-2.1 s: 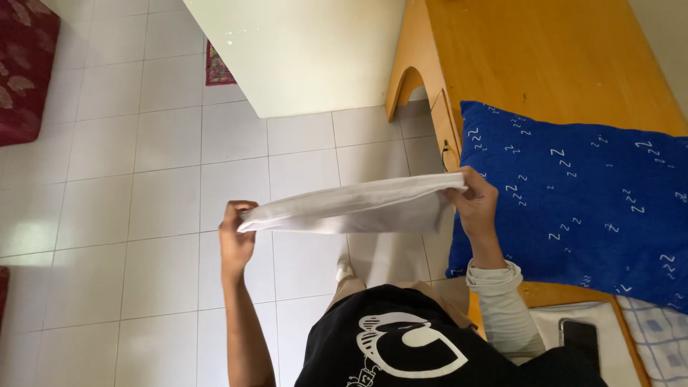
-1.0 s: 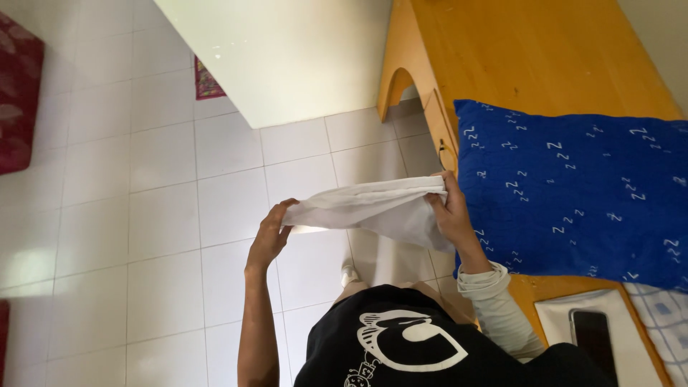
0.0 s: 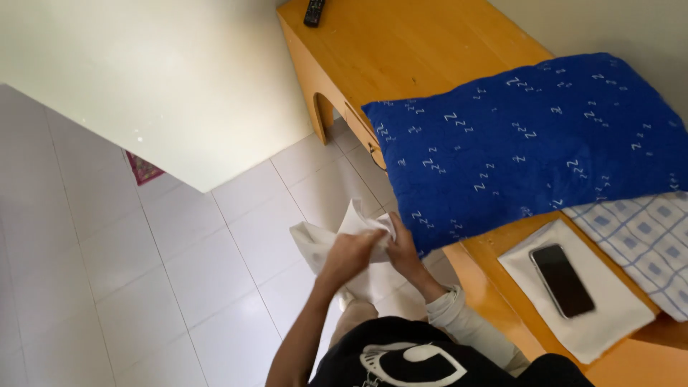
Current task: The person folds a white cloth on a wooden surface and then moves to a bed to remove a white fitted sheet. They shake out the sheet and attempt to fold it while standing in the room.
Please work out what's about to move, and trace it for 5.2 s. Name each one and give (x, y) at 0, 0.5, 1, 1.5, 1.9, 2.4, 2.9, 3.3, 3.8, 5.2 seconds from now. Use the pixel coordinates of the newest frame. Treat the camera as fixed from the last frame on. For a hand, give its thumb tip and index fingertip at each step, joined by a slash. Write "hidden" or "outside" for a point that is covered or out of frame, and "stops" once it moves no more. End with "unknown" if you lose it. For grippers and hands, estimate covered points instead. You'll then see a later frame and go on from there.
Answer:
white cloth: (349, 239) (423, 291) (416, 309) (447, 302) (417, 308) (411, 298) (424, 296) (427, 314) (399, 297) (410, 60)
left hand: (371, 243)/(387, 233) (411, 267)/(423, 252) (412, 317)/(394, 290) (436, 274)/(432, 273) (411, 256)/(412, 263) (407, 271)/(403, 277) (406, 269)/(400, 273) (410, 302)/(395, 300) (384, 265)/(388, 259) outside
right hand: (389, 231)/(392, 214) (433, 278)/(444, 241) (442, 291)/(431, 279) (463, 278)/(455, 268) (438, 260)/(428, 258) (430, 274)/(429, 272) (420, 270)/(404, 274) (435, 280)/(423, 284) (400, 275)/(392, 274) (527, 46)/(523, 51)

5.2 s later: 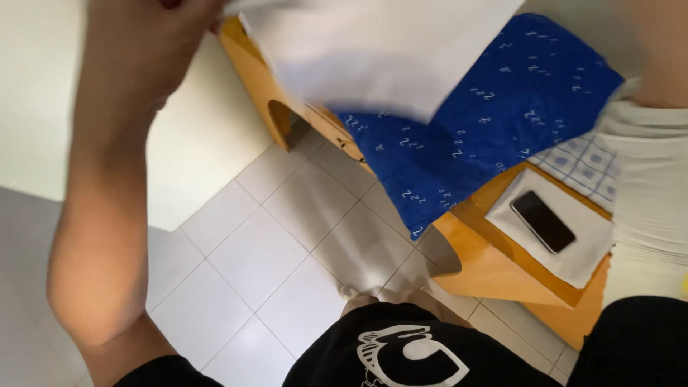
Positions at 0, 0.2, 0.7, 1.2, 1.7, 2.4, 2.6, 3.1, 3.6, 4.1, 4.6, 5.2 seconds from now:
white cloth: (382, 52) (484, 30) (430, 147) (444, 118) (466, 114) (495, 96) (506, 105) outside (450, 121) (438, 99) (436, 106) (430, 100)
left hand: (215, 0)/outside (284, 51)/(297, 15) (349, 219)/(359, 190) (419, 181)/(431, 163) (475, 181)/(474, 135) (406, 144)/(418, 126) (377, 129)/(375, 111) outside (365, 163)/(374, 160) (375, 69)/(375, 78) (374, 82)/(368, 90) (380, 119)/(371, 109)

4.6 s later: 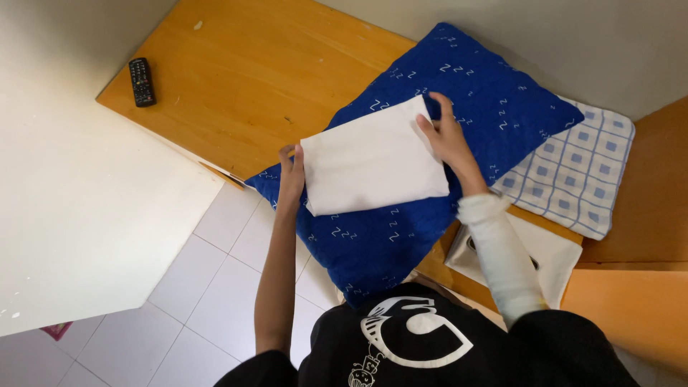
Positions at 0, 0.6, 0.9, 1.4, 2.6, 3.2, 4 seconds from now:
white cloth: (372, 159) (362, 165) (368, 165) (375, 165) (371, 165) (368, 179) (336, 196)
blue pillow with Z pattern: (414, 156) (414, 156) (414, 156) (414, 156) (414, 156) (414, 156) (390, 153)
left hand: (299, 145)/(296, 150) (311, 202)/(300, 187) (315, 209)/(300, 187) (318, 206)/(322, 202) (326, 211)/(328, 215) (308, 217)/(314, 219) (283, 218)/(277, 211)
right hand: (417, 118)/(431, 96) (335, 131)/(334, 111) (306, 141)/(315, 135) (318, 122)/(326, 119) (418, 179)/(435, 161) (433, 202)/(431, 210) (383, 193)/(389, 180)

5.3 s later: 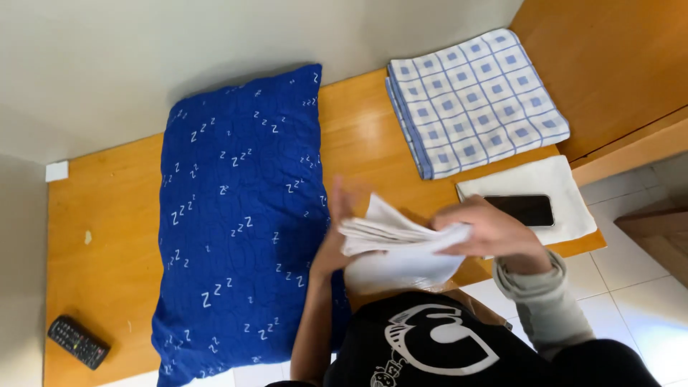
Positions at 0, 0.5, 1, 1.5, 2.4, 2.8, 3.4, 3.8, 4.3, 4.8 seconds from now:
white cloth: (400, 247) (391, 209) (382, 207) (377, 211) (380, 215) (379, 215) (383, 211) (374, 208) (375, 209) (372, 153)
left hand: (381, 247)/(343, 187) (351, 211)/(333, 196) (397, 232)/(396, 205) (405, 192)/(409, 169) (407, 235)/(394, 210) (411, 235)/(406, 209) (423, 251)/(421, 220) (422, 246)/(413, 230) (422, 251)/(423, 243) (409, 197)/(422, 184)
right hand: (443, 251)/(437, 230) (424, 174)/(434, 158) (400, 236)/(405, 208) (400, 231)/(403, 204) (372, 202)/(370, 174) (367, 173)/(367, 148) (357, 193)/(345, 168) (348, 181)/(337, 162) (364, 197)/(358, 174) (413, 232)/(411, 208)

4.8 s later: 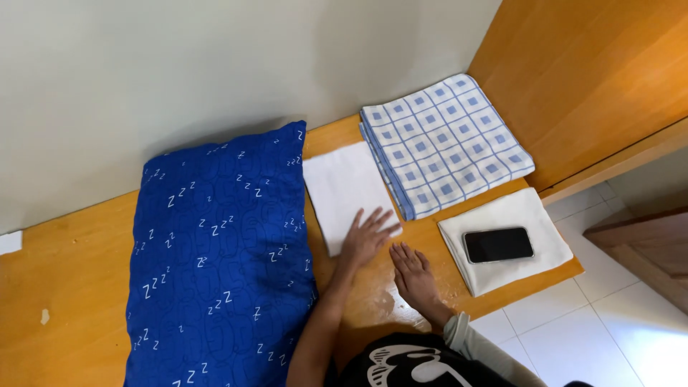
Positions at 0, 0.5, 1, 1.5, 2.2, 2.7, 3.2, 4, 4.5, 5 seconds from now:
white cloth: (350, 197) (341, 168) (344, 166) (345, 171) (345, 171) hidden hidden hidden hidden hidden
left hand: (391, 236)/(401, 223) (378, 203)/(389, 189) (379, 209)/(387, 186) (391, 247)/(387, 222) (550, 364)/(527, 315) outside outside outside outside outside
right hand: (398, 272)/(393, 248) (399, 271)/(394, 248) (397, 267)/(394, 243) (402, 291)/(401, 264) outside outside outside outside outside outside

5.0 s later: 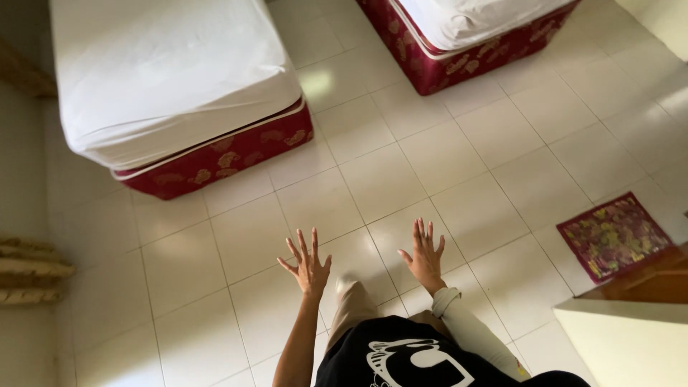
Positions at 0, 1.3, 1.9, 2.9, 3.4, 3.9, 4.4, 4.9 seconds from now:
white fitted sheet: (473, 19) (473, 19) (473, 19) outside outside outside outside outside
left hand: (331, 257)/(314, 229) (416, 59)/(417, 55) (440, 49)/(441, 54) (452, 10)/(447, 21) (461, 13)/(455, 27) (457, 18)/(462, 24) (447, 21)/(450, 24) (457, 16)/(458, 21)
right hand: (398, 250)/(416, 220) (471, 84)/(489, 66) (496, 59)/(516, 44) (498, 3)/outside (510, 2)/outside (512, 3)/outside (513, 7)/outside (517, 8)/outside

